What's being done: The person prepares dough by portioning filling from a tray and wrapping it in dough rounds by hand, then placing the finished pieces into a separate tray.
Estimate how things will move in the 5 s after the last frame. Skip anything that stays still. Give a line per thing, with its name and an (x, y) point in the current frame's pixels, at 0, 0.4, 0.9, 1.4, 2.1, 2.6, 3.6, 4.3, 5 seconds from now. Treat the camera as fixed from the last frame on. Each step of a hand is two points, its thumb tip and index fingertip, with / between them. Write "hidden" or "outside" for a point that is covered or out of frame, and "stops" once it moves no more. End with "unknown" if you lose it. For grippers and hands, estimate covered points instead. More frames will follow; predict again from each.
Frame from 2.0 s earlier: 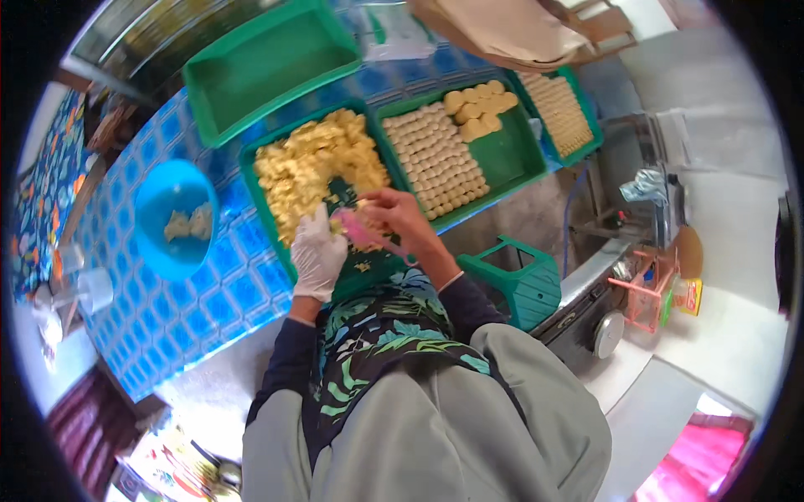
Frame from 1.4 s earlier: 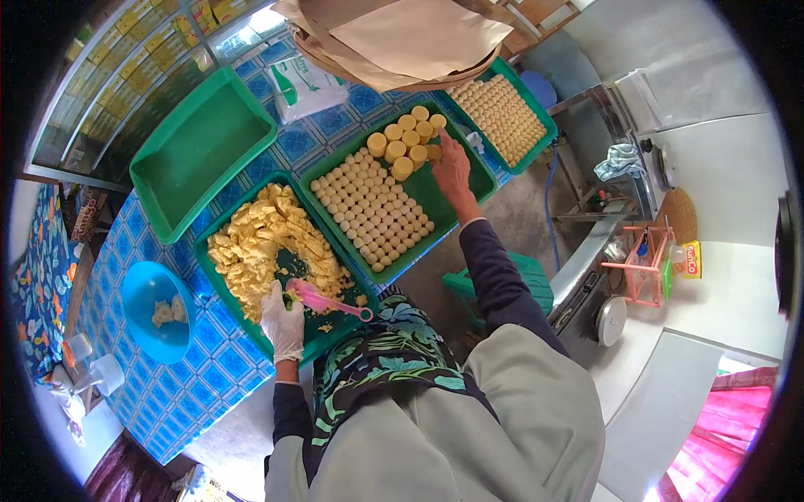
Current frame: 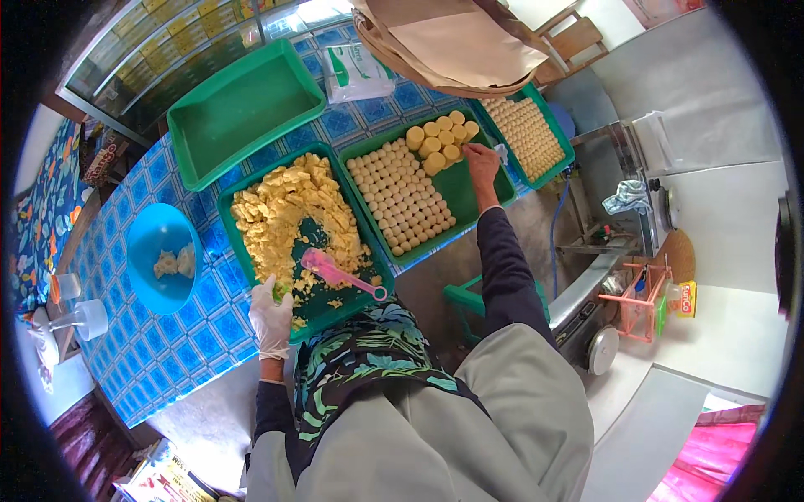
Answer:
pink plastic scoop: (335, 271) (335, 271) (335, 271) (335, 271) (335, 271) (377, 270) (374, 280) (320, 246) (313, 247)
small green ring mold: (281, 290) (288, 286) (293, 294) (287, 295) (303, 289) (307, 272) (317, 240) stops
left hand: (286, 296)/(273, 277) (291, 291)/(276, 275) (297, 297)/(283, 280) (295, 300)/(280, 281) (308, 293)/(295, 274) (333, 307)/(324, 291) (328, 250)/(304, 218) (320, 249)/(304, 223) (309, 247)/(298, 224)
right hand: (464, 148)/(467, 144) (465, 144)/(465, 140) (389, 224)/(383, 218) (457, 144)/(461, 142) (351, 251)/(339, 240) (393, 273)/(394, 272) (389, 286)/(391, 287) (338, 270)/(331, 258) (330, 262)/(316, 236)

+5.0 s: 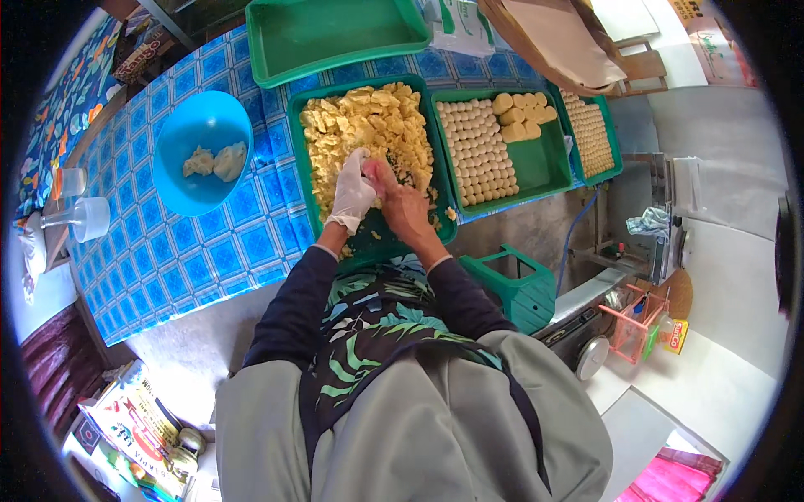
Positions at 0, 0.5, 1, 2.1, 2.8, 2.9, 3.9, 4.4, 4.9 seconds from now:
pink plastic scoop: (378, 176) (403, 191) (401, 175) (378, 172) (397, 200) (398, 202) (415, 211) (423, 216) (423, 216)
small green ring mold: (375, 172) (375, 170) (375, 170) hidden (380, 172) (380, 173) (364, 229) (368, 213) (371, 188)
yellow filling disc: hidden (375, 168) (375, 168) hidden hidden hidden (361, 182) (535, 146) (539, 138)
left hand: (367, 177)/(362, 151) (385, 203)/(380, 190) (384, 195)/(375, 186) (369, 180)/(360, 165) (372, 180)/(381, 156) (373, 182)/(372, 165) (372, 235)/(360, 222) (374, 220)/(369, 203) (373, 196)/(364, 175)
right hand: (389, 196)/(381, 167) (405, 207)/(400, 193) (412, 193)/(403, 172) (384, 187)/(373, 167) (405, 208)/(400, 191) (405, 202)/(399, 183) (368, 194)/(359, 179) (535, 141)/(544, 140) (539, 139)/(548, 129)

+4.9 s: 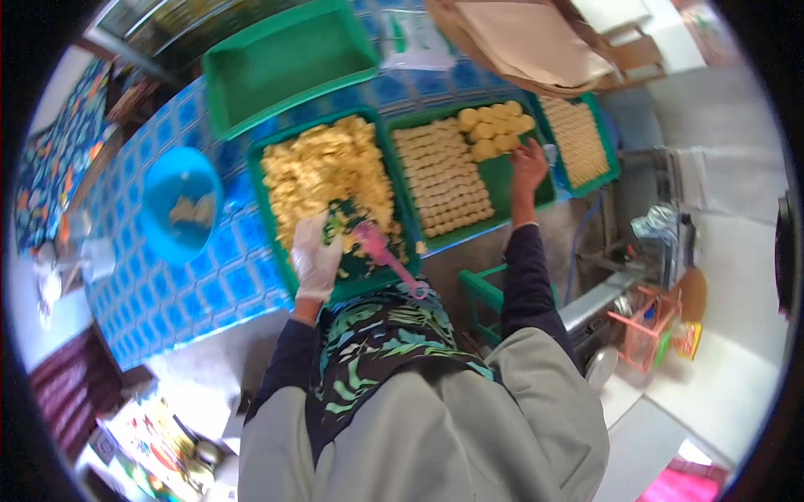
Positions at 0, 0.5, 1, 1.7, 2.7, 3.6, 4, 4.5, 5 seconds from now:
pink plastic scoop: (383, 255) (366, 245) (366, 262) (347, 236) (342, 260) (341, 266) (378, 280) stops
small green ring mold: (330, 231) (338, 202) hidden hidden (340, 216) (334, 225) (336, 225) (322, 264) (334, 212)
yellow filling disc: hidden hidden hidden hidden hidden (335, 223) (340, 222) (329, 230) (502, 159)
left hand: (335, 236)/(324, 218) (341, 211)/(334, 191) (327, 239)/(325, 217) (338, 222)/(330, 210) (336, 222)/(342, 198) (334, 236)/(333, 204) (338, 229)/(330, 223) (327, 267)/(315, 253) (339, 221)/(328, 197)
right hand: (515, 148)/(524, 135) (385, 252)/(376, 240) (371, 263)/(379, 256) (367, 242)/(356, 212) (363, 247)/(354, 232) (365, 253)/(356, 235) (335, 226)/(346, 221) (336, 242)/(327, 227) (495, 157)/(517, 148)

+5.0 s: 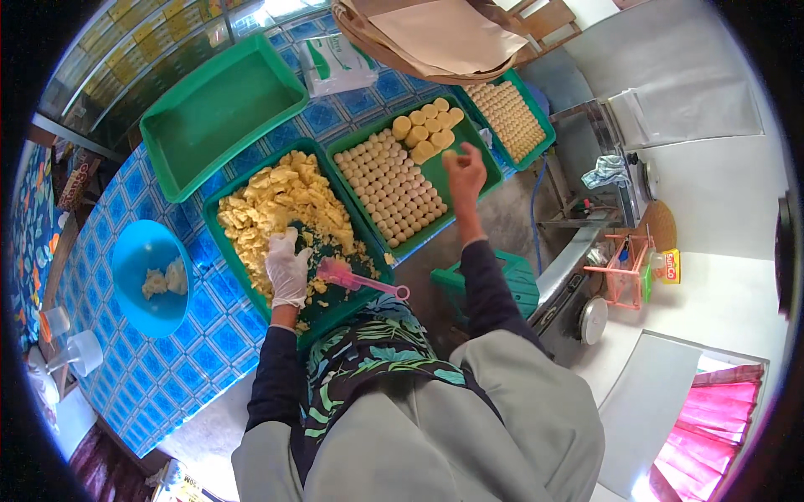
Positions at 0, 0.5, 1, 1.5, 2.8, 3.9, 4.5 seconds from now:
pink plastic scoop: (353, 279) (353, 279) (342, 291) (318, 270) (297, 271) (318, 280) (309, 271)
yellow filling disc: (448, 157) (450, 135) hidden hidden hidden hidden hidden
left hand: (308, 252)/(293, 231) (309, 253)/(295, 232) (329, 222)/(329, 209) (312, 251)/(298, 235) (300, 266)/(279, 231) stops
right hand: (441, 156)/(460, 143) (458, 141)/(469, 115) (360, 259)/(354, 247) (344, 265)/(323, 244) (306, 256)/(300, 246) (403, 265)/(401, 245) (343, 275)/(333, 254)

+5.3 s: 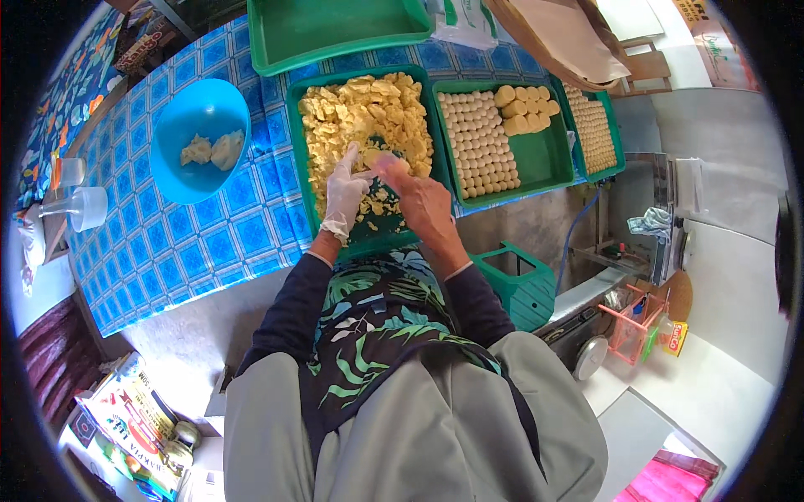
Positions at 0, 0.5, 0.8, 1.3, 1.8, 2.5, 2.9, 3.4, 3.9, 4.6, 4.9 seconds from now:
pink plastic scoop: (392, 172) (375, 162) (390, 183) (448, 211) (448, 211) (448, 211) (448, 211) (426, 196) (413, 194) (391, 178) (403, 171)
small green ring mold: (372, 161) (372, 158) (371, 156) (378, 172) (355, 191) (361, 171) (359, 171) (395, 139) (376, 160) (373, 158) (378, 162)
yellow filling disc: hidden hidden (371, 155) (381, 171) (371, 173) (529, 145) (533, 129) hidden hidden hidden hidden
left hand: (362, 185)/(355, 145) (361, 180)/(354, 142) (365, 172)/(360, 139) (374, 168)/(368, 160) (362, 193)/(354, 179) (370, 176)/(361, 159) (368, 175)/(359, 159) (394, 143)/(393, 119) (379, 170)/(378, 145) (373, 165)/(362, 136) (371, 160)/(370, 151)
right hand: (403, 191)/(389, 173) (379, 170)/(369, 150) (387, 187)/(380, 169) (382, 173)/(391, 172) (375, 181)/(381, 165) (527, 143)/(535, 143) (541, 139)/(548, 138) (438, 186)/(438, 175) (414, 206)/(408, 187) (387, 178)/(388, 167) (406, 174)/(407, 162)

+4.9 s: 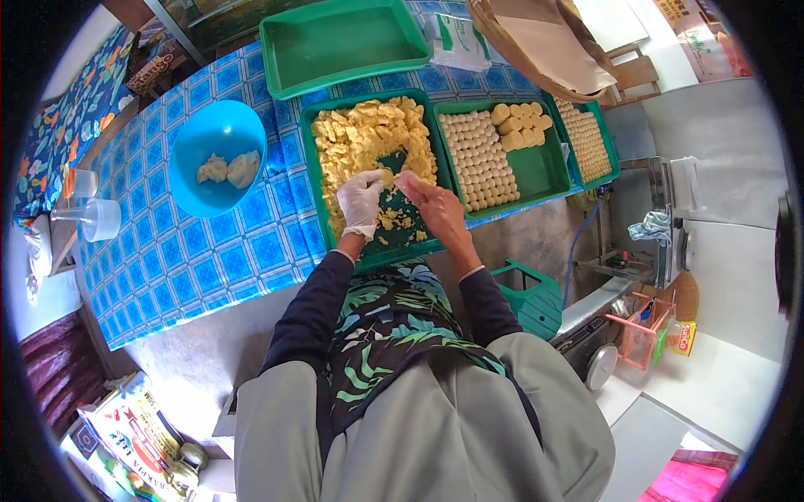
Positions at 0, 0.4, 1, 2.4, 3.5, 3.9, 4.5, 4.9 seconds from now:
pink plastic scoop: (410, 186) (401, 197) (377, 175) (413, 221) stops
small green ring mold: (386, 181) (384, 178) hidden (370, 204) (363, 189) (373, 181) stops
yellow filling disc: (386, 179) (385, 178) (385, 178) (385, 178) (400, 175) (436, 170) (546, 138) (548, 135)
left hand: (378, 179)/(377, 171) (393, 196)/(391, 189) (379, 189)/(367, 168) (375, 208)/(368, 194) (374, 191)/(362, 176) (382, 184)/(371, 168) stops
right hand: (412, 190)/(412, 179) (402, 202)/(399, 195) (377, 180)/(382, 169) (386, 188)/(393, 175) (396, 191)/(396, 169) (431, 186)/(439, 155) (539, 148)/(549, 133) (539, 147)/(554, 127)

